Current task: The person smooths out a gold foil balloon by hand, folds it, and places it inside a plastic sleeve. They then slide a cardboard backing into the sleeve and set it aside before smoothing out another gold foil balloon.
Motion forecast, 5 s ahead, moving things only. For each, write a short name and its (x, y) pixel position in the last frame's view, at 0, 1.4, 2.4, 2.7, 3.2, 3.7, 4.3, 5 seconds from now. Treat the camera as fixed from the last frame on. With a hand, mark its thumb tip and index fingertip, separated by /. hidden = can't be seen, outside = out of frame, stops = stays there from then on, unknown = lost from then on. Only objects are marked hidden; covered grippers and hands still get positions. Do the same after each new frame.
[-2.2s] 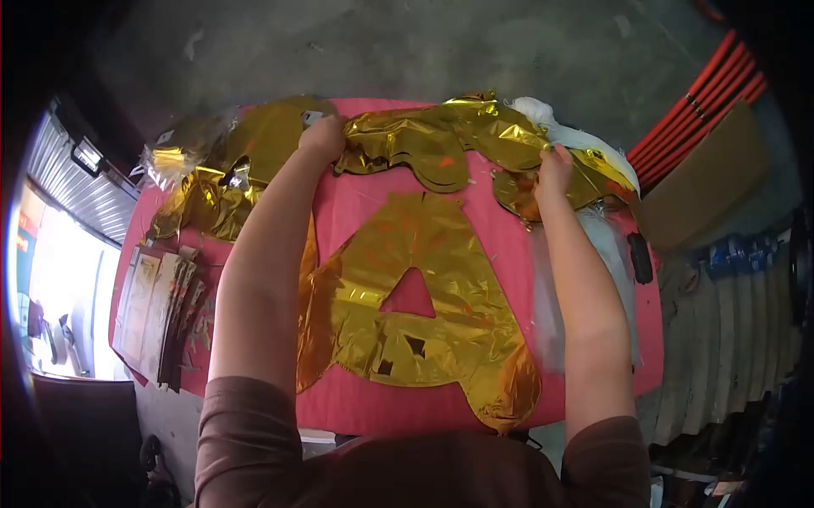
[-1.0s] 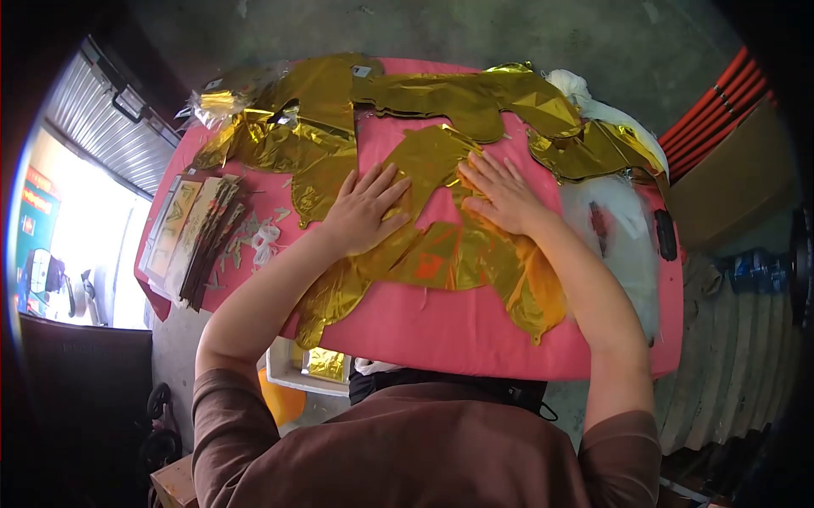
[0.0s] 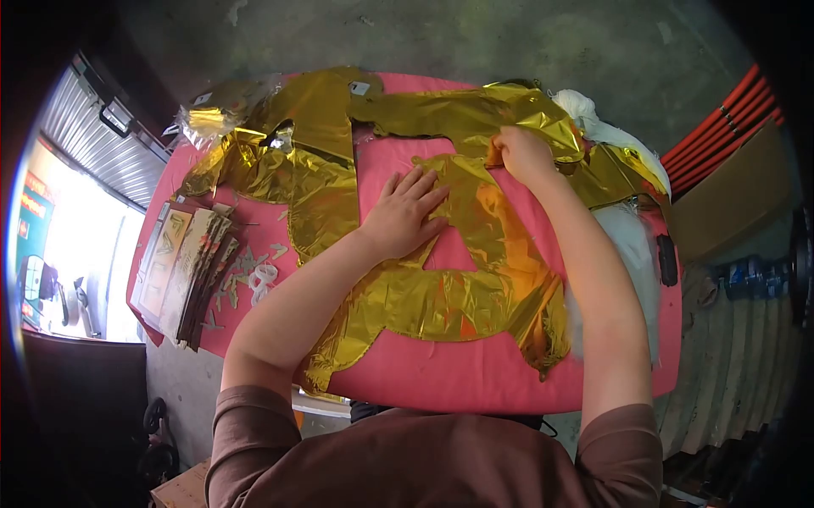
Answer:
gold foil letter A balloon: (443, 273) (370, 288) (358, 315) (363, 312) (361, 326) (356, 335) (365, 313) (370, 316)
gold foil letter F balloon: (471, 117) (463, 264) (458, 255) (460, 261) (457, 343) (452, 287) (453, 246) (463, 253)
left hand: (442, 221)/(445, 187) (386, 210)/(394, 192) (387, 261)/(394, 228) (389, 265)/(397, 235) (382, 251)/(385, 219) (417, 254)/(419, 244) (399, 256)/(406, 225) (398, 248)/(411, 216)
right hand: (501, 152)/(495, 143) (498, 344)/(488, 340) (431, 306)/(416, 256) (440, 347)/(430, 323) (470, 434)/(462, 420) (476, 277)/(478, 233) (457, 283)/(459, 246) (456, 401)/(450, 387)

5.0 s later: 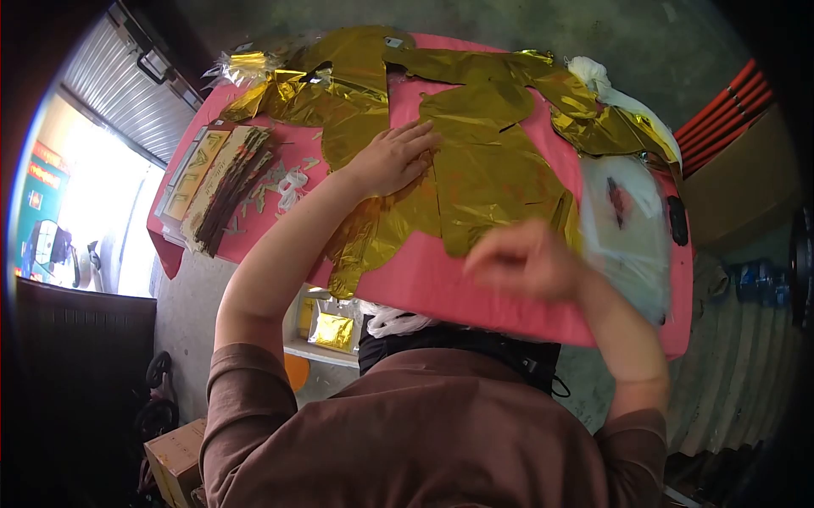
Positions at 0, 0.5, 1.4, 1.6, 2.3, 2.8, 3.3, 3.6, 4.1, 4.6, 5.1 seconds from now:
gold foil letter A balloon: (392, 226) (389, 225) (390, 225) (387, 226) (382, 231) (385, 235) (381, 238) (381, 239) (381, 237) (382, 225) (388, 222)
gold foil letter F balloon: (483, 171) (478, 161) (485, 171) (484, 176) (478, 189) (473, 195) (471, 197) (473, 196) (472, 196) (476, 187) (472, 184)
left hand: (424, 163)/(437, 136) (421, 176)/(431, 150) (421, 177)/(431, 152) (422, 176)/(431, 150) (412, 171)/(417, 142) (413, 175)/(416, 146) (412, 176)/(415, 144) (412, 177)/(414, 144) (411, 177)/(414, 143) (429, 153)/(431, 133) (437, 145)/(446, 129)
right hand: (477, 277)/(471, 265) (482, 181)/(461, 175) (511, 321)/(501, 304) (494, 142)/(487, 146) unknown

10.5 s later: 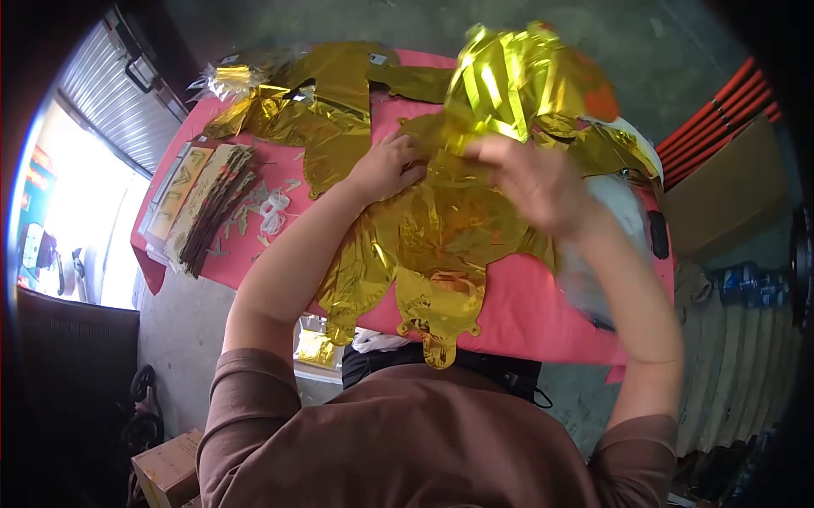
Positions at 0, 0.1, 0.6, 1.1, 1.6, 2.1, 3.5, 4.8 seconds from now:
gold foil letter balloon: (515, 95) (462, 159) (451, 212) (445, 213) (445, 213) (451, 212) hidden hidden
left hand: (420, 170)/(424, 157) (418, 171)/(422, 157) (421, 170)/(432, 154) (426, 176)/(435, 150) (426, 178)/(429, 152) (416, 165)/(422, 155) (399, 160)/(404, 147) (397, 161)/(403, 144)
right hand: (499, 177)/(485, 151) (477, 234)/(467, 221) (474, 292)/(459, 269) (461, 275)/(456, 238) (444, 168)/(448, 158) (504, 177)/(517, 157) unknown

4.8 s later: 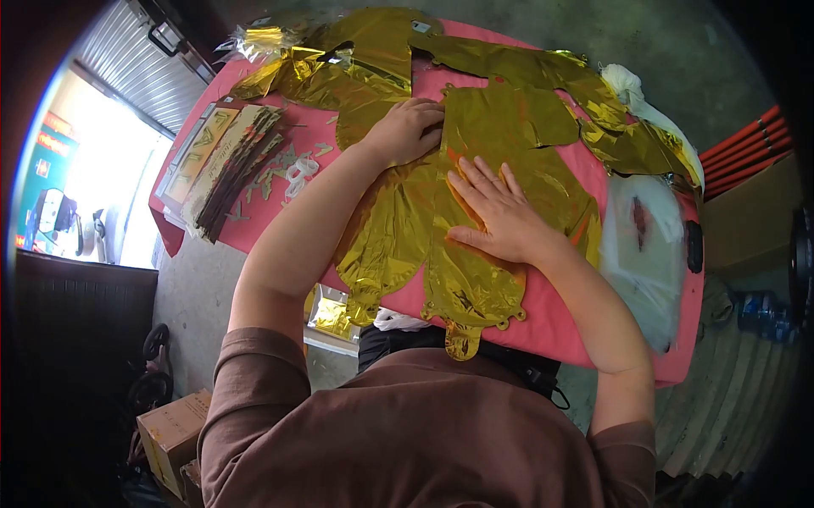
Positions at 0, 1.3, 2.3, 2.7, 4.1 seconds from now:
gold foil letter A balloon: (389, 229) (393, 228) (389, 249) hidden (417, 221)
gold foil letter balloon: hidden (493, 193) (491, 198) hidden (512, 198)
left hand: (438, 133)/(445, 116) (441, 138)/(449, 118) (425, 201)/(439, 163) unknown

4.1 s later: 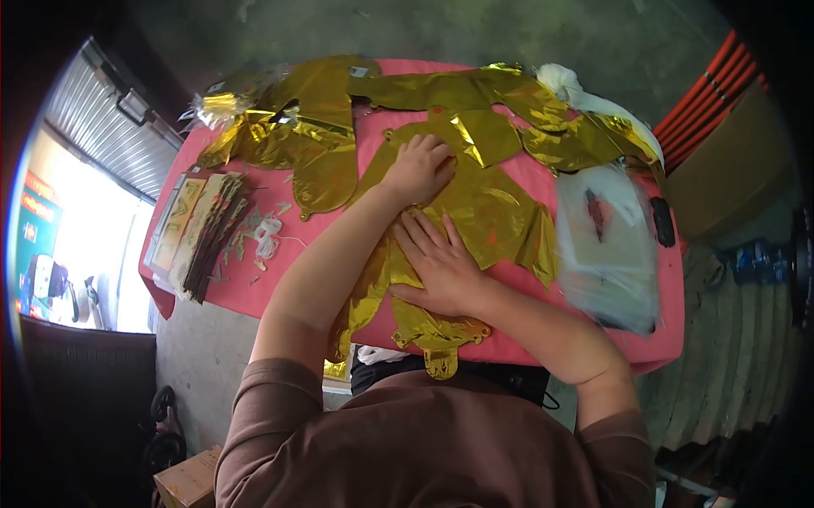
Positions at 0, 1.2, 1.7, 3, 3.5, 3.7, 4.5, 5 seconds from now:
gold foil letter balloon: (458, 222) (436, 229) (436, 227) (437, 219) (438, 225) (438, 231) (432, 233) (428, 229)
left hand: (451, 171)/(453, 156) (436, 177)/(447, 158) (429, 174)/(444, 156) (450, 176)/(446, 168) (456, 175)/(447, 166) (452, 174)/(450, 160) (425, 162)/(432, 154) (426, 149)/(433, 139)
right hand: (396, 287)/(405, 223) (396, 243)/(375, 223) (463, 152)/(467, 142) (456, 109)/(463, 106) (471, 66)/(474, 57) (494, 92)/(500, 86) (463, 211)/(469, 180) unknown

